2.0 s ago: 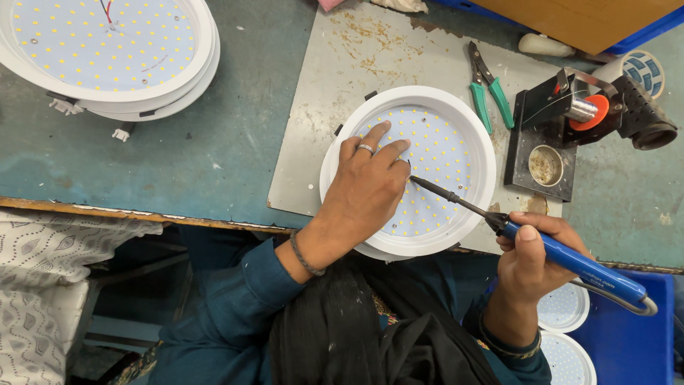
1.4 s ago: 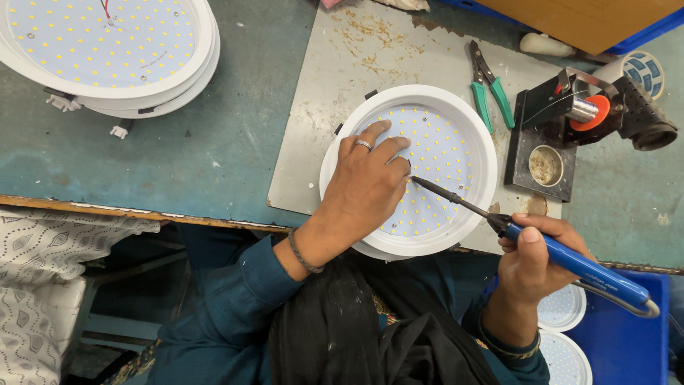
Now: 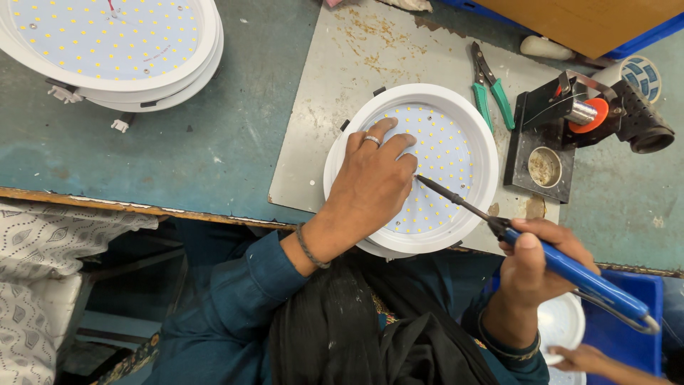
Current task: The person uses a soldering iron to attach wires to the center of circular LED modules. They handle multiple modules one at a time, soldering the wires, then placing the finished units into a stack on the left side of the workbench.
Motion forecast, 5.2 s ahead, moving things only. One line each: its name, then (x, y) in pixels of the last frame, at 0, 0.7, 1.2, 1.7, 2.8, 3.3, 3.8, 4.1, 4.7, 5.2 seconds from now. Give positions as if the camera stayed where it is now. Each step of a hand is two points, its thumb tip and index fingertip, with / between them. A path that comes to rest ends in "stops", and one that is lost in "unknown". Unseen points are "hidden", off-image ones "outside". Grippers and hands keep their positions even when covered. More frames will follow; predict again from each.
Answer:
blue soldering iron: (530, 244) (544, 236) (564, 223) (560, 232) (509, 201) (506, 200) (538, 221) (550, 237) (532, 269) (527, 264)
round white LED module: (415, 169) (418, 164) (427, 177) (432, 185) (430, 180) (427, 180) (433, 180) (430, 181) stops
left hand: (404, 175)/(406, 169) (404, 172)/(408, 165) (420, 289)/(406, 240) (387, 124)/(413, 88) (424, 195)/(416, 191) (420, 193)/(415, 191) (420, 192)/(412, 191) (416, 191)/(409, 190) (411, 187)/(406, 188) (412, 193)/(404, 194)
right hand: (529, 239)/(538, 231) (561, 234)/(552, 223) (577, 245)/(576, 217) (562, 263)/(577, 219) (487, 217)/(503, 193) (486, 217)/(503, 190) (520, 232)/(545, 212) (547, 264)/(569, 231) (542, 269)/(543, 257) (534, 264)/(539, 253)

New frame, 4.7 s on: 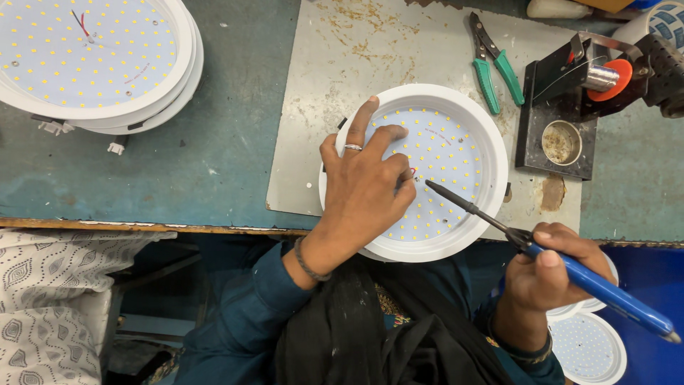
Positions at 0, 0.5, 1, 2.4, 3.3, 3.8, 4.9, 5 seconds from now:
right hand: (553, 255)/(554, 240) (543, 249)/(551, 237) (537, 246)/(544, 236) (541, 245)/(552, 233) (542, 242)/(561, 232) (551, 247)/(571, 238) (544, 238)/(537, 223) (542, 236)/(535, 222)

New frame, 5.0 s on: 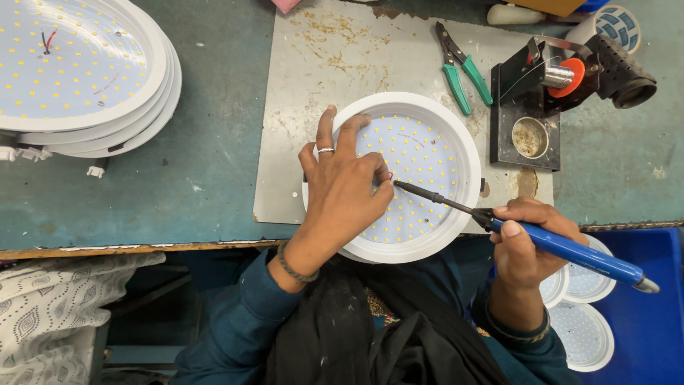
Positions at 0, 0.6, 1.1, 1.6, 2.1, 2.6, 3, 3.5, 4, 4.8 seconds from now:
blue soldering iron: (515, 231) (527, 236) (518, 211) (538, 214) (533, 211) (504, 222) (487, 197) (487, 169) (488, 172) (541, 209)
round white LED module: (393, 175) (393, 175) (399, 180) outside outside hidden hidden hidden hidden hidden
left hand: (385, 187)/(380, 185) (381, 187)/(378, 184) (358, 128)/(351, 101) outside outside (363, 46)/(366, 21) (398, 191)/(396, 186) (402, 197)/(399, 195) (398, 204)/(394, 204) (390, 201)/(384, 203)
right hand: (509, 224)/(503, 212) (528, 231)/(524, 221) (524, 242)/(534, 202) (547, 239)/(554, 204) (545, 241)/(543, 215) (501, 239)/(508, 209) (444, 230)/(484, 192) (462, 202)/(484, 159) (460, 203)/(484, 169) (539, 230)/(557, 193)

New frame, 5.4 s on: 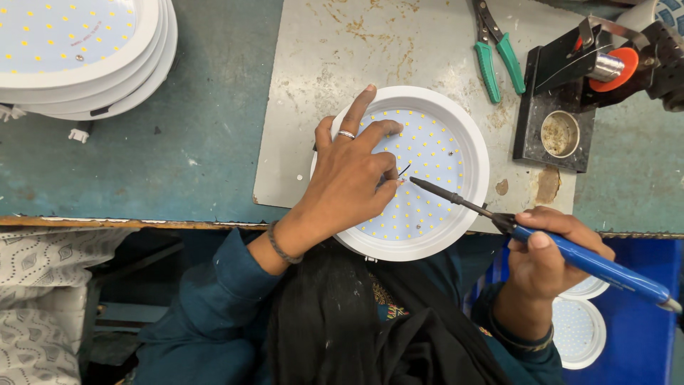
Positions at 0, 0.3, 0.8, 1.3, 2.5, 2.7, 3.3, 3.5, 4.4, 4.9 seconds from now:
blue soldering iron: (534, 238) (528, 231) (540, 231) (539, 235) (583, 210) (582, 209) (612, 246) (546, 226) (548, 223) (534, 228)
left hand: (395, 185)/(386, 185) (392, 183)/(384, 182) (392, 182)/(386, 181) (390, 182)/(384, 180) (398, 181)/(385, 185) (398, 182)/(386, 185) (399, 183)/(389, 179) (398, 179)/(391, 176) stops
right hand: (540, 237)/(536, 223) (530, 228)/(520, 212) (546, 228)/(575, 217) (548, 237)/(562, 222) (592, 202)/(582, 195) (590, 199)/(579, 192) (635, 245)/(616, 234) (556, 221)/(543, 214) (561, 218)/(547, 214) (539, 221)/(530, 210)

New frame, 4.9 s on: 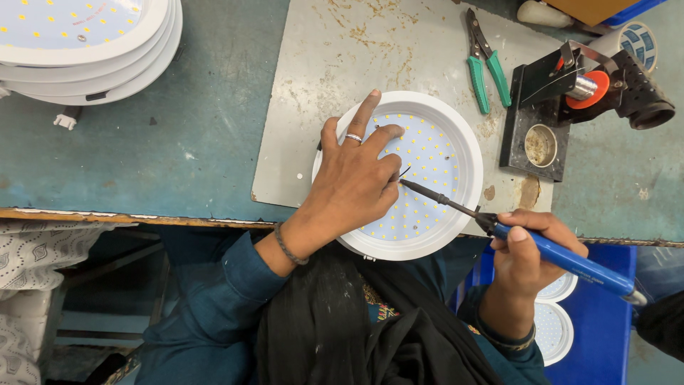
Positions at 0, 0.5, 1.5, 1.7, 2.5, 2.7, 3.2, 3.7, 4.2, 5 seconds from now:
blue soldering iron: (515, 236) (526, 237) (544, 194) (531, 176) (482, 182) (485, 184) (498, 190) (525, 237) (504, 226) (513, 234)
left hand: (389, 184)/(385, 180) (390, 184)/(385, 181) (360, 233)/(342, 217) (362, 132)/(374, 98) (403, 189)/(399, 184) (404, 182)/(399, 179) (401, 181)/(397, 177) (397, 179)/(391, 176) (393, 180)/(387, 176) (388, 179)/(384, 179)
right hand: (521, 230)/(511, 219) (536, 233)/(544, 225) (569, 217)/(556, 185) (521, 199)/(535, 166) (451, 206)/(483, 180) (452, 211)/(485, 185) (467, 207)/(502, 187) (544, 241)/(537, 230) (508, 220)/(501, 215) (513, 227)/(505, 220)

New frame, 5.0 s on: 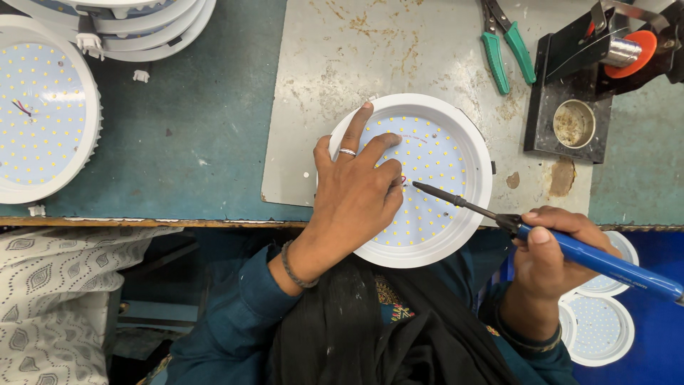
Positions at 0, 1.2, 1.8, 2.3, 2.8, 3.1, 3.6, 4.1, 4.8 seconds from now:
blue soldering iron: (543, 237) hidden hidden (512, 189) (498, 205) (543, 127) (524, 145) (526, 118) (517, 124)
round white LED module: (407, 180) (405, 108) outside hidden hidden hidden hidden hidden hidden
round white LED module: hidden (422, 227) (422, 227) (422, 227) (427, 165) (449, 158) (447, 149) (448, 144) (438, 141)
left hand: (394, 183)/(391, 183) (325, 51)/(312, 25) outside (404, 108)/(418, 74) (373, 165)/(383, 146) (389, 210)/(388, 174) (424, 165)/(425, 151) (419, 159)/(419, 159) (414, 154)/(410, 155)
right hand: (542, 229)/(535, 220) (640, 208)/(611, 200) (625, 183)/(613, 166) (509, 205)/(520, 181) (432, 223)/(497, 201) (484, 163)/(544, 121) (472, 176)/(524, 134) (483, 162)/(521, 112) (477, 164)/(512, 119)

